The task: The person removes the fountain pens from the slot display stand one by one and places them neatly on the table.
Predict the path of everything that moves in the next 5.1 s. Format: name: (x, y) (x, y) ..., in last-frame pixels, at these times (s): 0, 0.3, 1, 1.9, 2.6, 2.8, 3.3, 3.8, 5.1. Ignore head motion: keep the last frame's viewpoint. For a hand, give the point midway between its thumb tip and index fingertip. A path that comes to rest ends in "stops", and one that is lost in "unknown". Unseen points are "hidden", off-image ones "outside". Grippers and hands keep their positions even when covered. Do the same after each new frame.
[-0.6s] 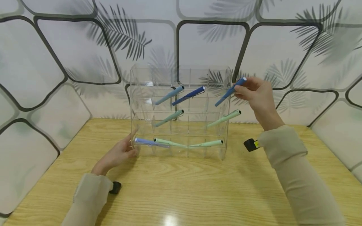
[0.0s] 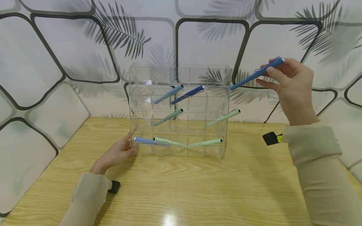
medium blue fountain pen: (257, 74) (268, 83) (266, 116) (253, 140) (248, 150) stops
right hand: (266, 66) (277, 73) (270, 102) (252, 125) (243, 137) (246, 135) (251, 125) (250, 114) (228, 91)

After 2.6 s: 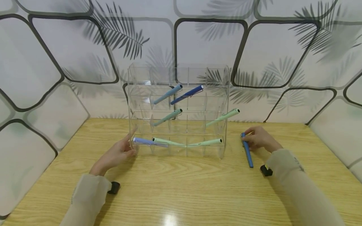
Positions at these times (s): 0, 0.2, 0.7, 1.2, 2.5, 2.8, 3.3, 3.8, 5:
dark navy fountain pen: (188, 95) (188, 95) (188, 95) (188, 95) (188, 95) (188, 95) (188, 95) (187, 94) (209, 82)
right hand: (243, 136) (246, 135) (250, 125) (249, 114) (227, 90) (219, 91) (205, 92) (194, 91) (219, 80)

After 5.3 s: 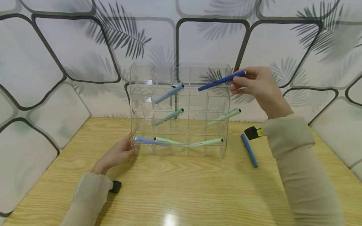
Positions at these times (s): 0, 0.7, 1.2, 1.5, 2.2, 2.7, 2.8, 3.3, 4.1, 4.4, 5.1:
dark navy fountain pen: (222, 80) (249, 85) (270, 94) (281, 103) (286, 113) (280, 124) (279, 126) (271, 134) (262, 150) (258, 150) (254, 151)
right hand: (232, 78) (260, 84) (283, 94) (293, 103) (299, 112) (289, 117) (287, 119) (276, 125) (257, 135) (252, 137) (258, 126)

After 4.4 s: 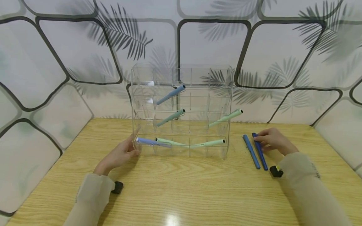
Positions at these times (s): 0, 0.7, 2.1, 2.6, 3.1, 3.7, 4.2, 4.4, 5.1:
dark navy fountain pen: (260, 151) (252, 149) stops
right hand: (254, 138) (260, 127) (238, 99) (224, 95) (210, 94) (195, 93) (185, 91) (182, 90) (176, 90)

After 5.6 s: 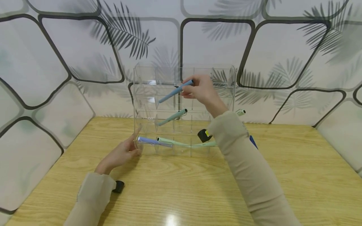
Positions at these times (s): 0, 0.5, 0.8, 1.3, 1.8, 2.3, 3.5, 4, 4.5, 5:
light steel-blue fountain pen: (176, 92) (183, 87) (190, 87) (201, 88) (213, 92) (228, 107) (286, 122) (279, 137) (273, 144) (268, 150)
right hand: (182, 86) (191, 83) (199, 84) (210, 85) (223, 89) (238, 104) (295, 111) (279, 124) (270, 131) (263, 137)

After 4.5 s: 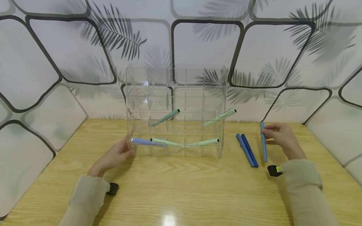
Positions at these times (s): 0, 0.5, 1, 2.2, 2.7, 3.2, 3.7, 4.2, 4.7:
light steel-blue fountain pen: (264, 142) (259, 148) (253, 149) stops
pale mint green fountain pen: (221, 117) (221, 117) (221, 117) (221, 117) (221, 117) (220, 118) (225, 112) (237, 105) (250, 109)
right hand: (261, 129) (255, 135) (253, 138) (242, 113) (233, 114) (225, 114) (233, 105) (248, 98) (262, 101)

